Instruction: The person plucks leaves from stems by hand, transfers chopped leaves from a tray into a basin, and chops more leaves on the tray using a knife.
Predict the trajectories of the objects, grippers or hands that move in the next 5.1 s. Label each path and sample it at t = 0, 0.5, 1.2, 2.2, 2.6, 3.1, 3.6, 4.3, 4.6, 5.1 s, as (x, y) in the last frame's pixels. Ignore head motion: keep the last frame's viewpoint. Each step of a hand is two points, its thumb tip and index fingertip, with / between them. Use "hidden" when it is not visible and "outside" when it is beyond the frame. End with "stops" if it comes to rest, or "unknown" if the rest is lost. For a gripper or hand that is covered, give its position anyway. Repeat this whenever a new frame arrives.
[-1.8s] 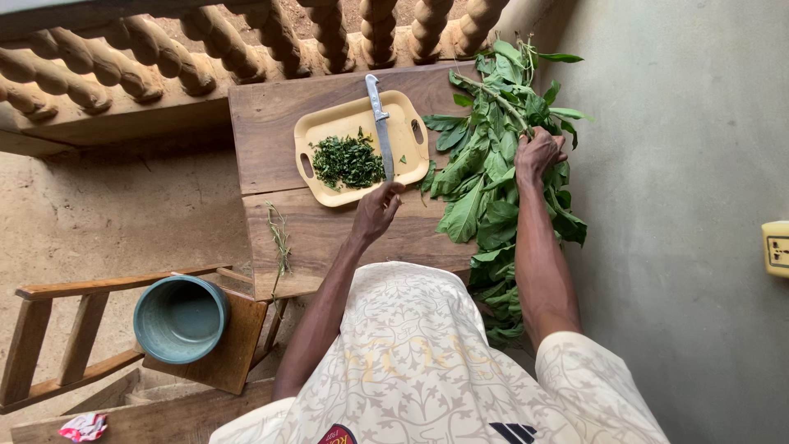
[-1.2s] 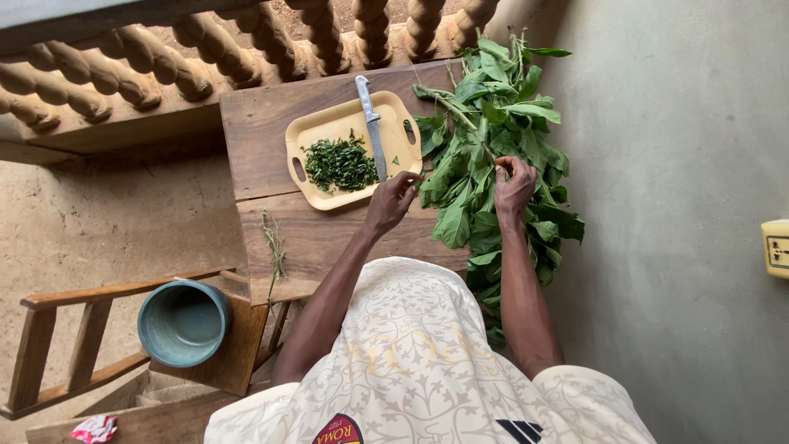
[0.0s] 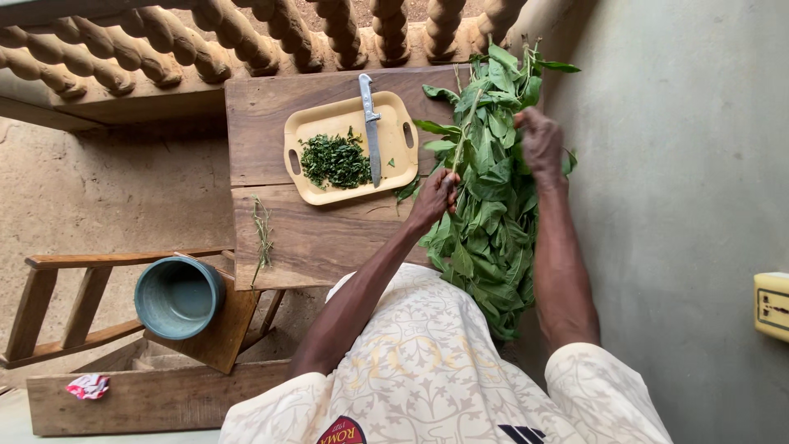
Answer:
long pale green leafy stalk: (460, 148) (444, 143) (398, 165) stops
small thin green sprig: hidden (480, 178) (381, 213) (375, 229) (363, 236) (355, 234) (357, 232) (341, 230) stops
handful of plucked green leaves: hidden hidden hidden hidden (399, 234) (377, 234) (390, 235) (366, 252) (368, 241) (408, 219)
left hand: (452, 173)/(459, 183) (436, 152)/(439, 143) (379, 195)/(379, 184) (371, 218)/(375, 216) (353, 223)/(362, 217) (353, 226)/(361, 221) (346, 223)/(351, 218) (344, 213)/(346, 199) (341, 213)/(344, 201) (345, 222)/(349, 212)
right hand: (522, 110)/(515, 124) (500, 128)/(487, 133) (382, 192)/(383, 179) (378, 228)/(383, 224) (387, 213)/(384, 214) (363, 234)/(367, 223) (395, 211)/(389, 214) (351, 239)/(351, 228) (356, 230)/(362, 220) (404, 196)/(401, 203)

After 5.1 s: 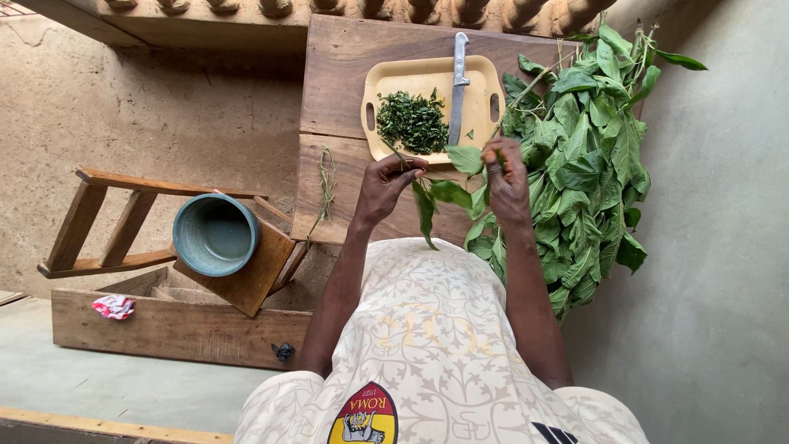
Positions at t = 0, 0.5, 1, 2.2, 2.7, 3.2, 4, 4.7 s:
small thin green sprig: (415, 175) (415, 172) (412, 173) (409, 172) (412, 167) (404, 161) (405, 160) (361, 171)
handful of plucked green leaves: (487, 179) (446, 184) (476, 180) (449, 173) (435, 188) (462, 187) (436, 204) (462, 201)
left hand: (419, 173)/(423, 163) (419, 173)/(426, 161) (401, 166)/(402, 152) (409, 160)/(409, 157) (417, 169)/(417, 154) (410, 166)/(410, 146) (414, 175)/(418, 153) (355, 205)/(337, 184)
right hand: (490, 153)/(481, 161) (432, 181)/(435, 175) (497, 143)/(485, 152) (434, 169)/(435, 168) (423, 178)/(427, 179) (456, 154)/(449, 152) (428, 178)/(424, 182) (473, 150)/(463, 159)

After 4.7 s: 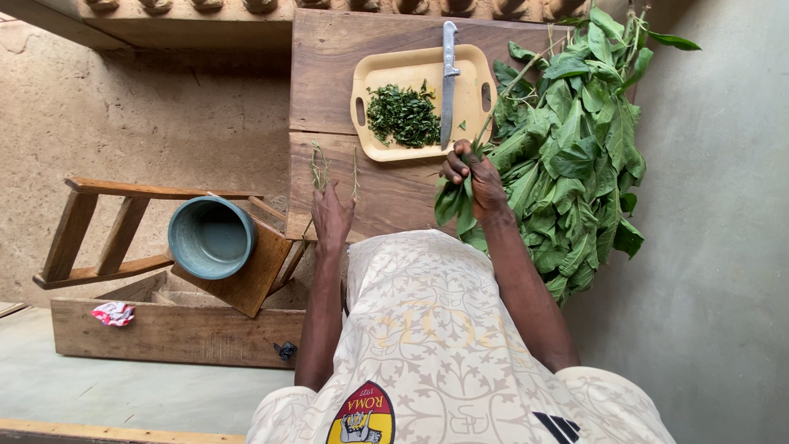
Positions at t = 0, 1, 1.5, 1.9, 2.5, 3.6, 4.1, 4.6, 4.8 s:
long pale green leafy stalk: (496, 106) (496, 106) (496, 106) (510, 125) (527, 114) (508, 115) stops
small thin green sprig: hidden hidden hidden hidden (585, 115) (424, 165) stops
handful of plucked green leaves: (459, 195) (529, 114) (515, 83) (526, 108) (617, 99) (469, 179) (442, 184) (474, 167) (461, 152)
left hand: (352, 201)/(333, 181) (437, 186)/(434, 169) (444, 176)/(442, 163) (512, 140)/(501, 122) (530, 147)/(527, 153) (418, 158)/(418, 149) (414, 161)/(416, 155) (409, 162)/(415, 154) (426, 175)/(432, 170)
right hand: (469, 143)/(459, 152) (515, 102)/(521, 113) (507, 90)/(512, 80) (532, 110)/(521, 98) (611, 84)/(603, 87) (469, 125)/(448, 138) (420, 166)/(429, 163) (475, 129)/(468, 136) (440, 152)/(432, 144)

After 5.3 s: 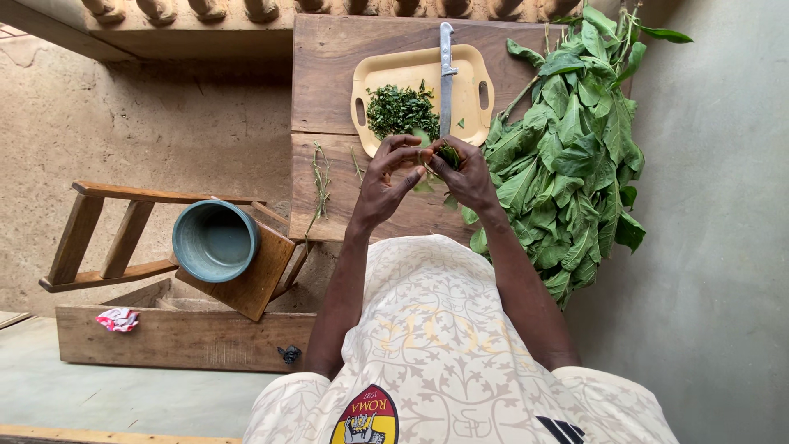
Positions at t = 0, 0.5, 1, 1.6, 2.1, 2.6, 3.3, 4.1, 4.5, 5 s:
small thin green sprig: (424, 160) (412, 170) (407, 163) (406, 165) (410, 151) (412, 151) (404, 151) (399, 145) (399, 148) (387, 158)
handful of plucked green leaves: (449, 158) (469, 174) (428, 169) (442, 180) (441, 161) (440, 159) (454, 159) (465, 156) (427, 166) (420, 188)
left hand: (422, 170)/(427, 156) (401, 156)/(406, 147) (398, 151)/(398, 136) (406, 162)/(405, 137) (409, 154)/(413, 132) (420, 160)/(416, 135) (409, 153)/(405, 135) (407, 152)/(401, 140) (408, 148)/(403, 142) (398, 159)/(397, 153)
right hand: (426, 158)/(426, 157) (465, 143)/(454, 156) (405, 171)/(412, 160) (439, 154)/(430, 167) (417, 162)/(421, 155) (417, 162)/(422, 156) (436, 145)/(433, 145) (469, 129)/(456, 136) (409, 164)/(416, 155) (420, 167)/(416, 177)

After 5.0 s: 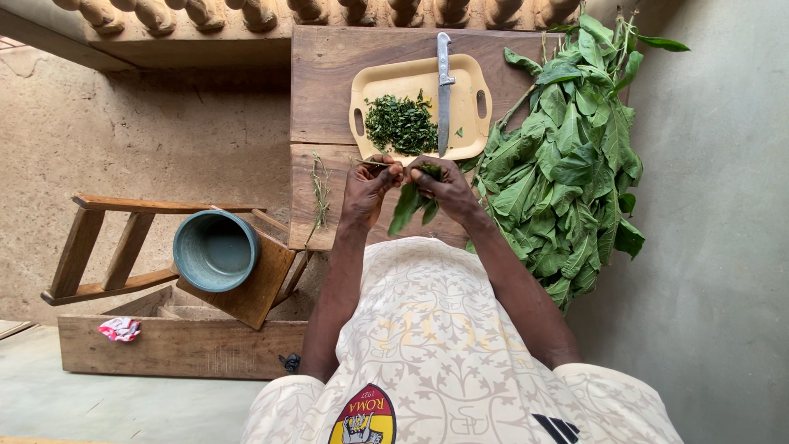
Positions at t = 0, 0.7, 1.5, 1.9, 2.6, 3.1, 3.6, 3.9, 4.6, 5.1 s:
small thin green sprig: (385, 165) (349, 178) (335, 183) stops
handful of plucked green leaves: (417, 195) (472, 184) (553, 61) (525, 63) (553, 86) (574, 73) (560, 80) (528, 108) (538, 118) (518, 117)
brownish leafy stalk: (544, 63) (544, 63) (544, 63) (544, 63) (529, 61) (512, 54) stops
left hand: (394, 167)/(393, 161) (358, 195)/(336, 185) (376, 191)/(366, 181) (381, 195)/(371, 187) (468, 170)/(464, 161) (527, 121)/(536, 111) (522, 114)/(515, 99) (498, 125)/(503, 113) (471, 104)/(472, 101) (503, 121)/(495, 115)
right hand: (416, 175)/(412, 184) (486, 134)/(490, 157) (541, 55)/(550, 67) (517, 63)/(518, 64) (553, 72)/(543, 75) (578, 60)/(565, 76) (560, 58)/(541, 77) (549, 91)/(524, 100) (537, 104)/(532, 118) (506, 106)/(500, 117)

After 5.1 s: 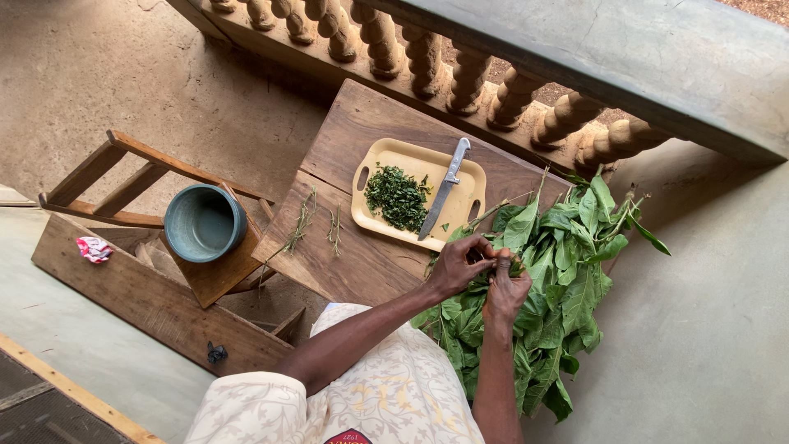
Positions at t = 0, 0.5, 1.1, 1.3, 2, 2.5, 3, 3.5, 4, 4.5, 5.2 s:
handful of plucked green leaves: (510, 265) (527, 281) (558, 206) (552, 194) (565, 246) (537, 266) (591, 298) (573, 356) (518, 338) (432, 287) (419, 265)
brownish leafy stalk: (535, 201) (535, 201) (535, 201) (545, 194) (526, 228) (508, 248) (490, 259) (460, 265) (477, 289) (422, 263) (396, 235)
left hand: (495, 264)/(491, 255) (502, 289)/(503, 282) (485, 294)/(485, 292) (485, 289)/(486, 287) (533, 250)/(541, 246) (502, 255)/(501, 272) (473, 259)/(476, 281) (451, 267)/(463, 257) (467, 300)/(468, 291) (416, 268)/(423, 260) (387, 236)/(403, 228)
right hand: (505, 252)/(497, 256) (557, 269)/(538, 272) (548, 200)/(557, 207) (542, 194)/(553, 199) (564, 234)/(565, 227) (517, 261)/(515, 247) (603, 279)/(589, 281) (581, 343)/(579, 320) (540, 336)/(523, 302) (429, 273)/(433, 268) (398, 255)/(410, 247)

